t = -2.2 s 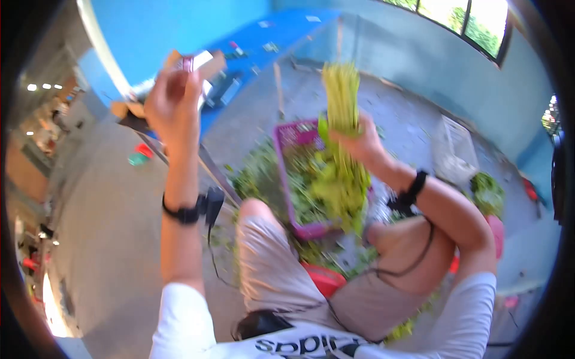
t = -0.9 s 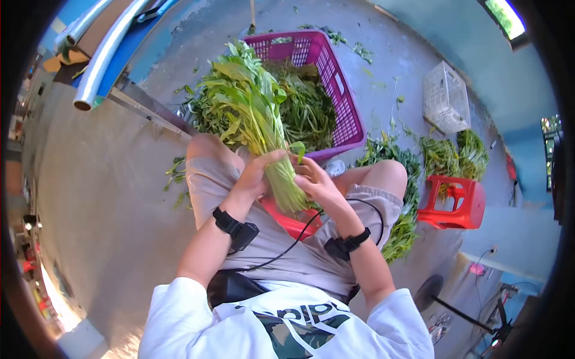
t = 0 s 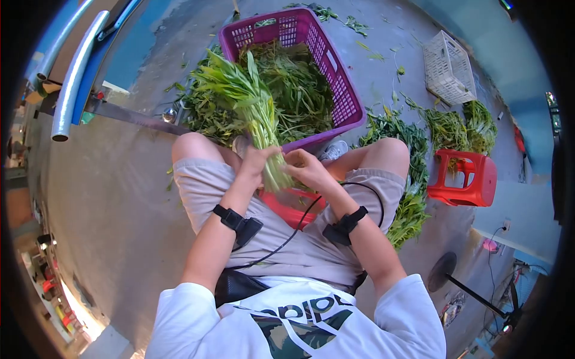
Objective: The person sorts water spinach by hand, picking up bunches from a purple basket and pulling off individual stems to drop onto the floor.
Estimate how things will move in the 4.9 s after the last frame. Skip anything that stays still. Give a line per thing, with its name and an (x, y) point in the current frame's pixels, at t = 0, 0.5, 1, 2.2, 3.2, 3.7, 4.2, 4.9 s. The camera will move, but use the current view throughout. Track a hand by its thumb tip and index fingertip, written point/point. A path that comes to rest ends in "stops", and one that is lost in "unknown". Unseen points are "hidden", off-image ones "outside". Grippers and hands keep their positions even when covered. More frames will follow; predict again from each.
large bunch of water spinach: (253, 117) (265, 116) (280, 141) hidden (255, 133) stops
handful of leafy water spinach: hidden hidden hidden (252, 119) (245, 92) (268, 114) (195, 119) (198, 110)
left hand: (279, 150)/(277, 143) (284, 148)/(283, 147) (276, 158)/(281, 159) (286, 149)/(288, 142) (252, 126)/(246, 126) (282, 144)/(278, 144) (225, 121)/(230, 130) (236, 122)/(234, 134)
right hand: (279, 167)/(287, 158) (275, 163)/(283, 160) (287, 164)/(288, 164) (276, 167)/(276, 140) (331, 124)/(327, 122) (284, 153)/(280, 152) (291, 146)/(289, 142) (286, 158)/(285, 154)

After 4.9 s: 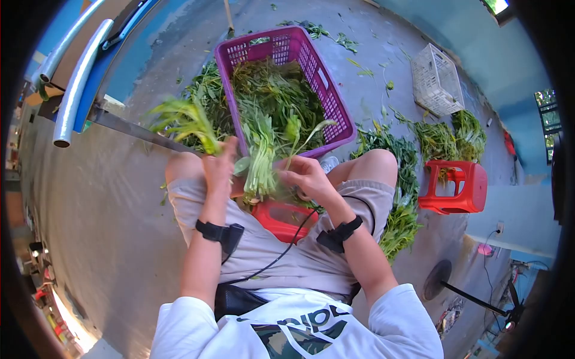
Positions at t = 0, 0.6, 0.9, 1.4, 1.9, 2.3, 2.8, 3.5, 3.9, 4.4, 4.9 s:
handful of leafy water spinach: (196, 126) (265, 131) (259, 130) (234, 127) (263, 129) (206, 117) (259, 127) (259, 133) (262, 131) (245, 130) (253, 127)
left hand: (233, 138)/(231, 150) (279, 166)/(277, 166) (275, 159)/(273, 162) (255, 147)/(256, 150) (276, 158)/(274, 159) (223, 136)/(224, 145) (273, 157)/(272, 156) (276, 161)/(280, 152) (279, 159)/(281, 151) (253, 151)/(261, 138) (269, 154)/(272, 149)
right hand: (280, 173)/(279, 169) (275, 175)/(274, 176) (279, 168)/(276, 169) (282, 168)/(280, 162) (280, 164)/(280, 165) (302, 150)/(299, 151) (274, 171)/(273, 169) (293, 153)/(294, 154) (287, 158)/(286, 162) (343, 139)/(339, 139) (289, 157)/(288, 159)

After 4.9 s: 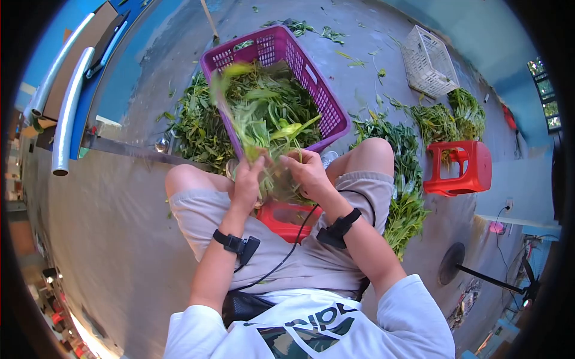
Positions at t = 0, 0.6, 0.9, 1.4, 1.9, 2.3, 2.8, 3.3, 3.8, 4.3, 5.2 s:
handful of leafy water spinach: (243, 133) (262, 134) (248, 130) (264, 138) (276, 140) (254, 134) (257, 142) (254, 136) (253, 138) (254, 139) (266, 140)
leafy water spinach sprig: hidden hidden hidden hidden hidden (293, 137) (300, 154) (348, 131) (311, 126) (450, 112) hidden
left hand: (261, 158)/(264, 152) (278, 167)/(274, 163) (269, 164)/(266, 163) (281, 172)/(276, 168) (282, 168)/(281, 169) (273, 165)/(273, 162) (269, 163)/(271, 162) (273, 165)/(273, 163) (265, 162)/(271, 152) (265, 158)/(271, 148) (276, 170)/(279, 168)
right hand: (281, 158)/(281, 160) (281, 159)/(277, 162) (320, 134)/(312, 143) (286, 153)/(286, 155) (323, 131)/(323, 137) (280, 158)/(281, 164) (277, 160)/(278, 163) (314, 134)/(312, 150) (302, 136)/(302, 151) (441, 129)/(441, 128) (288, 159)/(289, 158)

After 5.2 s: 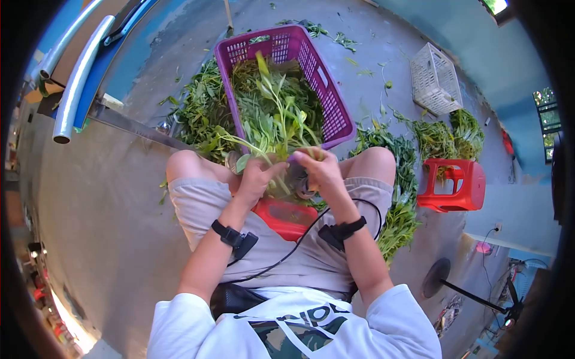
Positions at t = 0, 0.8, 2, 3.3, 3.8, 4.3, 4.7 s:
handful of leafy water spinach: (277, 135) (282, 132) (228, 115) hidden (244, 134) (255, 132) (263, 130)
small bundle of thin spinach stems: (307, 136) (310, 147) (326, 124) hidden (336, 143) (325, 132) (316, 123)
left hand: (284, 165)/(286, 164) (286, 150)/(292, 149) (239, 136)/(249, 132) (288, 164)/(280, 161) (259, 157)/(261, 146) (262, 144)/(264, 133) (272, 152)/(279, 152)
right hand: (297, 156)/(298, 156) (297, 160)/(299, 161) (320, 130)/(312, 138) (294, 166)/(287, 167) (326, 150)/(324, 152) (363, 124)/(356, 120) (310, 145)/(302, 145)

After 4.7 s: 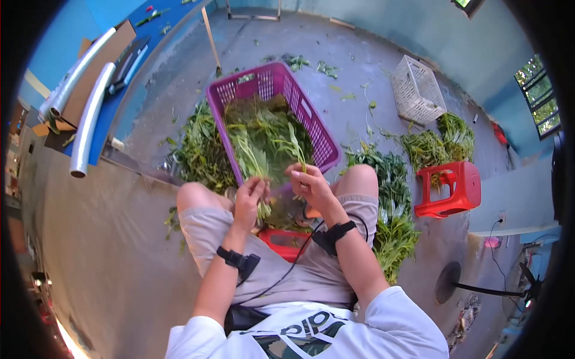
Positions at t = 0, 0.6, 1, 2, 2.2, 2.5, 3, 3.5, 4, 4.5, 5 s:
small bundle of thin spinach stems: (297, 153) (294, 156) (295, 159) (286, 170) (286, 171) (306, 163) (298, 161) (289, 165) (312, 157) stops
few long pale spinach stalks: hidden hidden hidden hidden hidden hidden hidden hidden hidden (249, 170) (205, 106)
left hand: (262, 182)/(269, 181) (274, 191)/(271, 195) (281, 194)/(281, 194) (266, 186)/(268, 186) (254, 183)/(257, 183) (214, 168)/(220, 172) (290, 196)/(286, 193) (287, 191)/(284, 187) (256, 197)/(246, 195) (240, 184)/(237, 187) (209, 139)/(206, 131)
right hand: (295, 172)/(288, 173) (284, 178)/(280, 175) (285, 172)/(279, 173) (271, 192)/(273, 189) (270, 192)/(272, 189) (300, 172)/(299, 167) (296, 158)/(292, 165) (286, 165)/(277, 180) (302, 151)/(304, 170) (299, 154)/(303, 170) (298, 153)/(298, 172)

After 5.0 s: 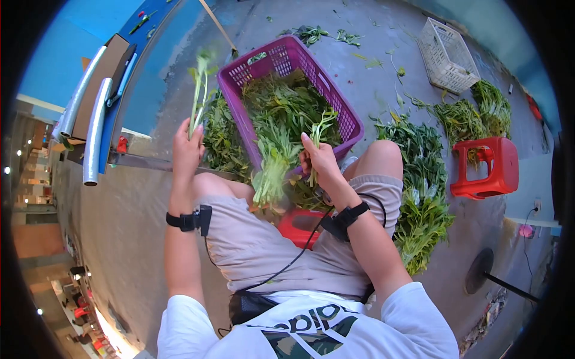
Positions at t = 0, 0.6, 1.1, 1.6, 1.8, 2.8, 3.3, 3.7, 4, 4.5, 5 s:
small bundle of thin spinach stems: (318, 133) (292, 146) (304, 138) (305, 141) (296, 143) (301, 136) (302, 134) (296, 141) (302, 143) (297, 145) (295, 143)
few long pale spinach stalks: (199, 99) (261, 130) (241, 136) (285, 138) (270, 137) (236, 139) (272, 133) (264, 133) (261, 136) (277, 131) (215, 131)
left hand: (206, 131)/(204, 123) (269, 172)/(268, 165) (252, 166)/(254, 168) (278, 178)/(280, 179) (272, 171)/(276, 170) (248, 161)/(253, 163) (271, 173)/(270, 175) (271, 170)/(273, 173) (269, 168)/(276, 165) (278, 176)/(281, 172) (234, 162)/(243, 163)
right hand: (304, 134)/(305, 156) (271, 170)/(272, 167) (286, 158)/(287, 158) (282, 163)/(286, 165) (279, 163)/(282, 167) (283, 158)/(279, 159) (284, 156)/(280, 154) (280, 160)/(280, 168) (285, 151)/(280, 160) (275, 168)/(276, 168) (276, 165)/(277, 164)

